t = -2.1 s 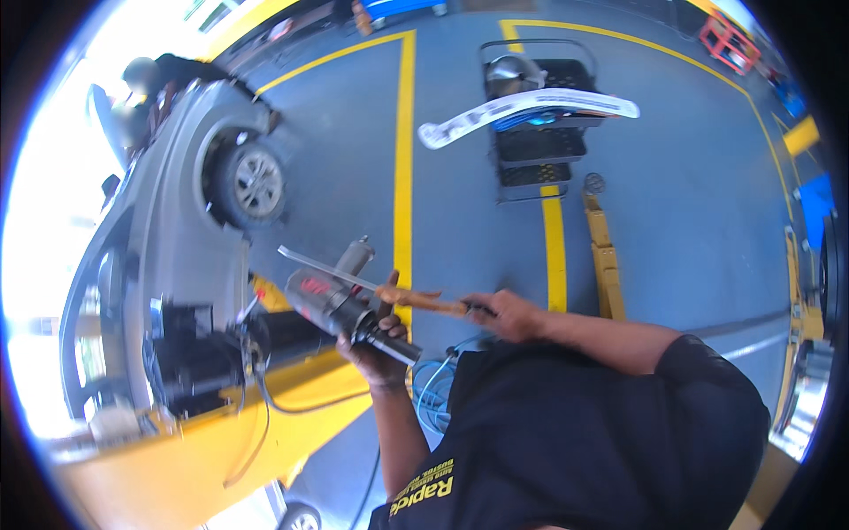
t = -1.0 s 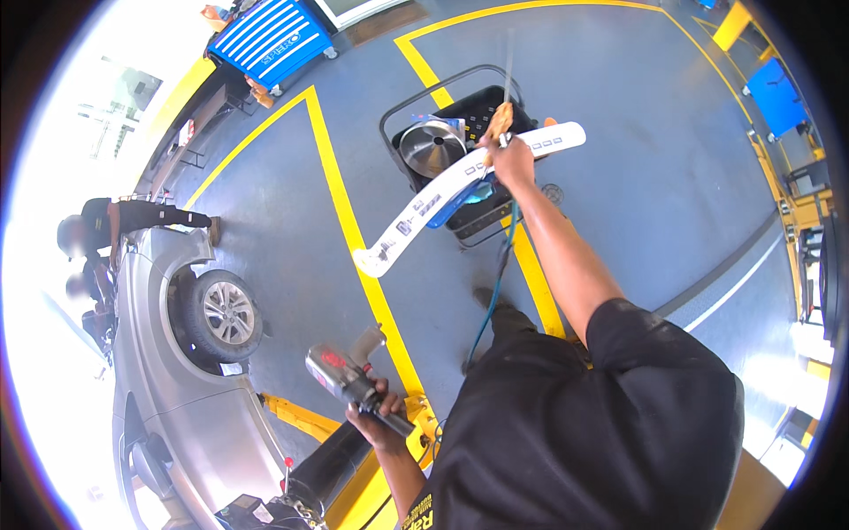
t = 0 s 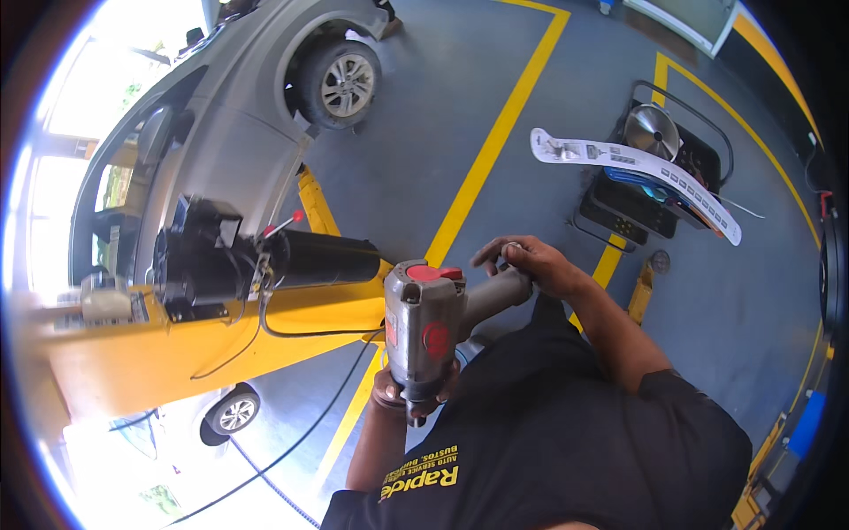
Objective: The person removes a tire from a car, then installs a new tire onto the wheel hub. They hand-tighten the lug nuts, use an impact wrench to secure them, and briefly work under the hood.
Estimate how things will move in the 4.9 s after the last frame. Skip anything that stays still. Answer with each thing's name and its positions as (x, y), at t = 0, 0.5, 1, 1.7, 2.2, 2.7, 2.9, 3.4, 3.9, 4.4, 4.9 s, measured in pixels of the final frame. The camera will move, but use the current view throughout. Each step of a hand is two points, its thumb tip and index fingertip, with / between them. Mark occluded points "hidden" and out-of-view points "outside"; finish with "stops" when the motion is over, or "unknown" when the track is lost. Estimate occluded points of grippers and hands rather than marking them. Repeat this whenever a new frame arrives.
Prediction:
grey and red pneumatic impact wrench: (431, 322) (347, 378) (294, 395) (307, 403) (343, 396) (274, 376) (254, 380) (282, 364) (384, 345) (421, 304) (465, 216)
blue air hose with metal coupler: (463, 355) (358, 431) (321, 441) (378, 413) (398, 410) (368, 389) (332, 400) (302, 422) (326, 389) (338, 373) (362, 312)
left hand: (384, 389)/(441, 299) (330, 411)/(363, 377) (288, 435)/(306, 388) (306, 447)/(320, 390) (351, 452)/(320, 370) (273, 416)/(274, 362) (259, 420)/(257, 361) (259, 426)/(245, 370) (87, 391)/(79, 393) (87, 381)/(81, 378) (135, 342)/(124, 334)
right hand: (507, 249)/(491, 255) (378, 356)/(389, 336) (349, 379)/(332, 349) (410, 367)/(412, 352) (442, 346)/(444, 344) (403, 312)/(416, 328) (389, 332)/(399, 343) (339, 381)/(326, 347) (402, 376)/(392, 352) (410, 344)/(419, 319) (455, 258)/(461, 231)

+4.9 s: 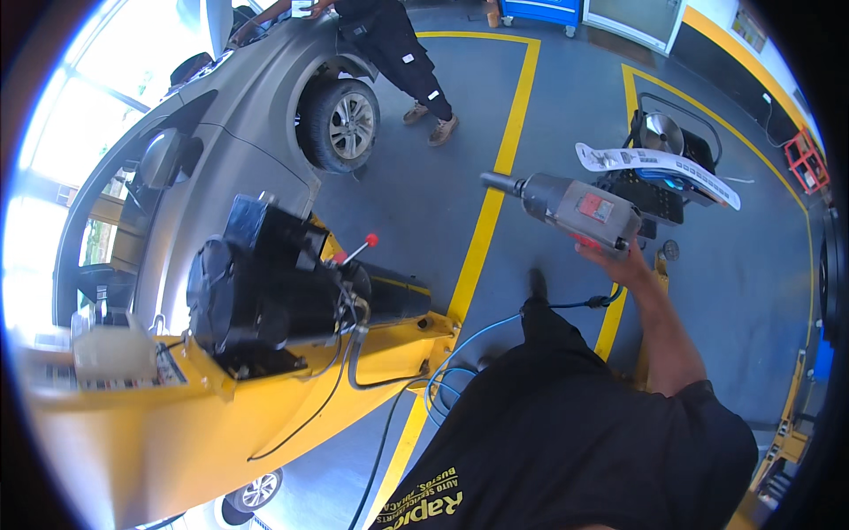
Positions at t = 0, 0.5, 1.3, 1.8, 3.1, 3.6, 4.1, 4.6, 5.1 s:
grey and red pneumatic impact wrench: (584, 212) (524, 101) (451, 56) (409, 76) (369, 85) (382, 128) (373, 133) stops
blue air hose with metal coupler: (484, 331) (513, 213) (472, 179) (456, 167) (411, 48) (406, 101) (404, 138) stops
left hand: (160, 415)/(141, 405) (194, 291)/(174, 287) (157, 274)/(143, 269) (148, 282)/(133, 280) (335, 94)/(354, 90) (361, 129)/(367, 128) (349, 127)/(355, 124) stops
right hand: (580, 252)/(580, 227) (530, 132)/(525, 129) (445, 88)/(438, 81) (416, 94)/(415, 77) (382, 80)/(371, 71) (390, 132)/(386, 126) (378, 137)/(375, 134) stops

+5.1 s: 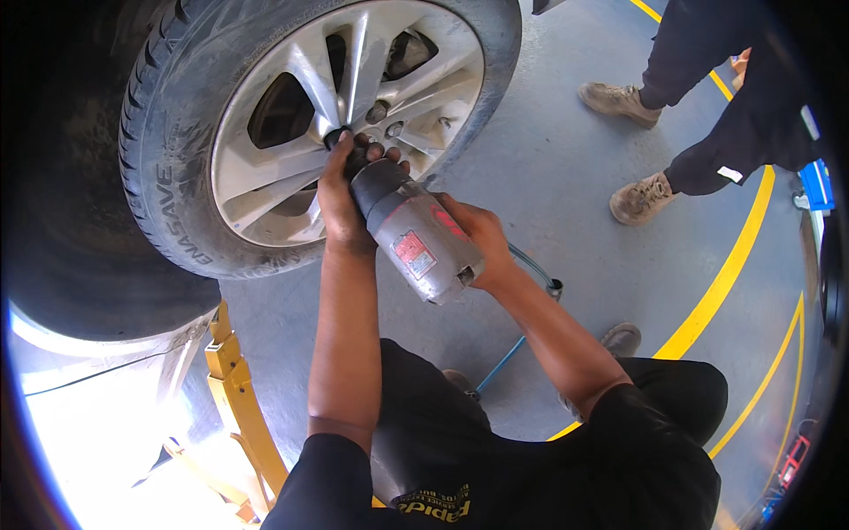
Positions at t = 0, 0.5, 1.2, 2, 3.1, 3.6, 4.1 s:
grey and red pneumatic impact wrench: (414, 232) (482, 204) (477, 210) (464, 210) (447, 235) (454, 230) (441, 232)
blue air hose with metal coupler: (504, 360) (521, 351) (509, 330) (511, 344) (513, 352) (498, 328) (497, 327)
left hand: (348, 135)/(368, 144) (410, 130)/(437, 132) (406, 137)/(415, 141) (410, 124)/(419, 131) (378, 164)/(395, 164) (389, 150)/(408, 155) (378, 157)/(401, 159)
right hand: (426, 248)/(431, 211) (478, 228)/(474, 197) (483, 215)/(481, 185) (465, 220)/(469, 200) (455, 236)/(453, 209) (470, 228)/(464, 199) (455, 230)/(451, 202)

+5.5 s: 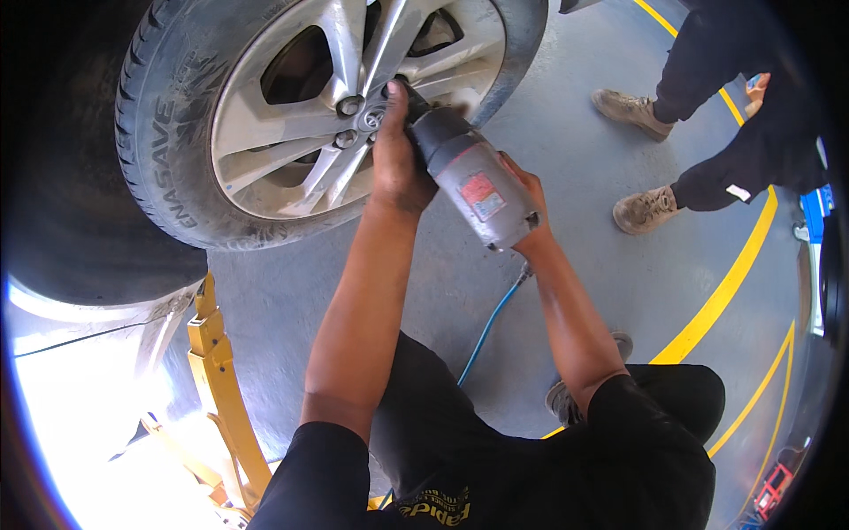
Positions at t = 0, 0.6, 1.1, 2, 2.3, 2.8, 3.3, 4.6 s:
grey and red pneumatic impact wrench: (471, 179) (485, 204) (413, 228) (449, 234) (438, 219) (446, 217) (427, 216) (467, 188)
blue air hose with metal coupler: (491, 321) (485, 321) (478, 333) (472, 342) (483, 325) (464, 326) (473, 321) (500, 322)
left hand: (399, 81)/(446, 95) (408, 101)/(434, 111) (347, 146)/(375, 142) (360, 137)/(403, 128) (356, 123)/(391, 120) (364, 121)/(397, 106) (343, 118)/(396, 103) (396, 93)/(423, 94)
right hand: (470, 198)/(479, 169) (487, 203)/(485, 181) (428, 237)/(431, 202) (456, 242)/(460, 202) (452, 230)/(454, 189) (452, 214)/(450, 180) (436, 219)/(445, 192) (448, 216)/(452, 176)

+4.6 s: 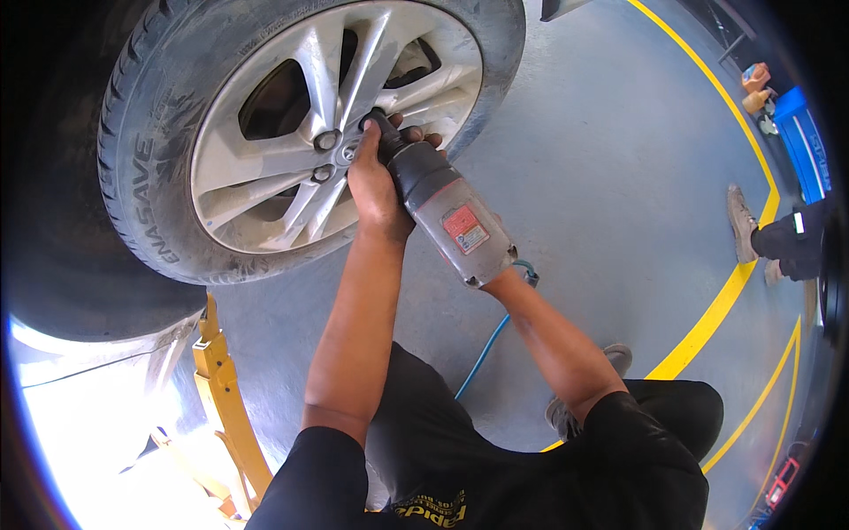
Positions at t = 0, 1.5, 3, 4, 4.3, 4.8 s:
grey and red pneumatic impact wrench: (448, 215) (420, 251) (420, 275) (437, 259) (464, 223) (467, 230)
blue air hose with metal coupler: (487, 347) (462, 380) (428, 380) (457, 361) (455, 349) (523, 333)
left hand: (370, 122)/(398, 120) (361, 166)/(383, 175) (329, 180)/(375, 170) (329, 162)/(371, 155) (370, 138)/(404, 136) (354, 125)/(379, 140)
right hand: (433, 242)/(434, 202) (420, 258)/(422, 234) (414, 290)/(421, 256) (410, 281)/(413, 238) (432, 259)/(428, 229) (403, 261)/(405, 206)

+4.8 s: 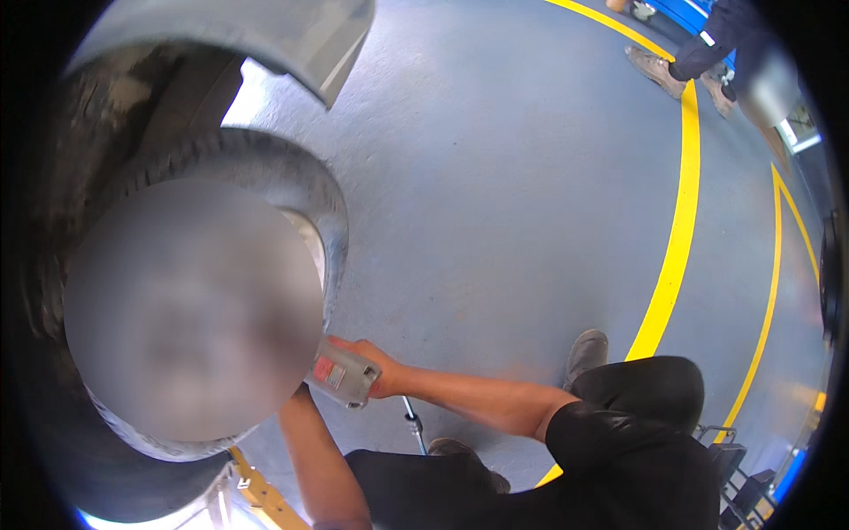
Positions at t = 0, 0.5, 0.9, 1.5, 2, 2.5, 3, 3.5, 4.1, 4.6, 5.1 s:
grey and red pneumatic impact wrench: (337, 371) (535, 260) outside outside outside (322, 29) outside hidden hidden hidden hidden
blue air hose with metal coupler: (415, 427) (664, 366) outside outside outside (366, 1) outside hidden hidden hidden hidden
left hand: (243, 310)/(266, 309) (396, 174)/(443, 174) (541, 45)/(523, 104) outside outside outside outside unknown
right hand: (331, 388)/(312, 346) (542, 329)/(506, 233) outside outside outside (326, 19)/(317, 26) outside unknown

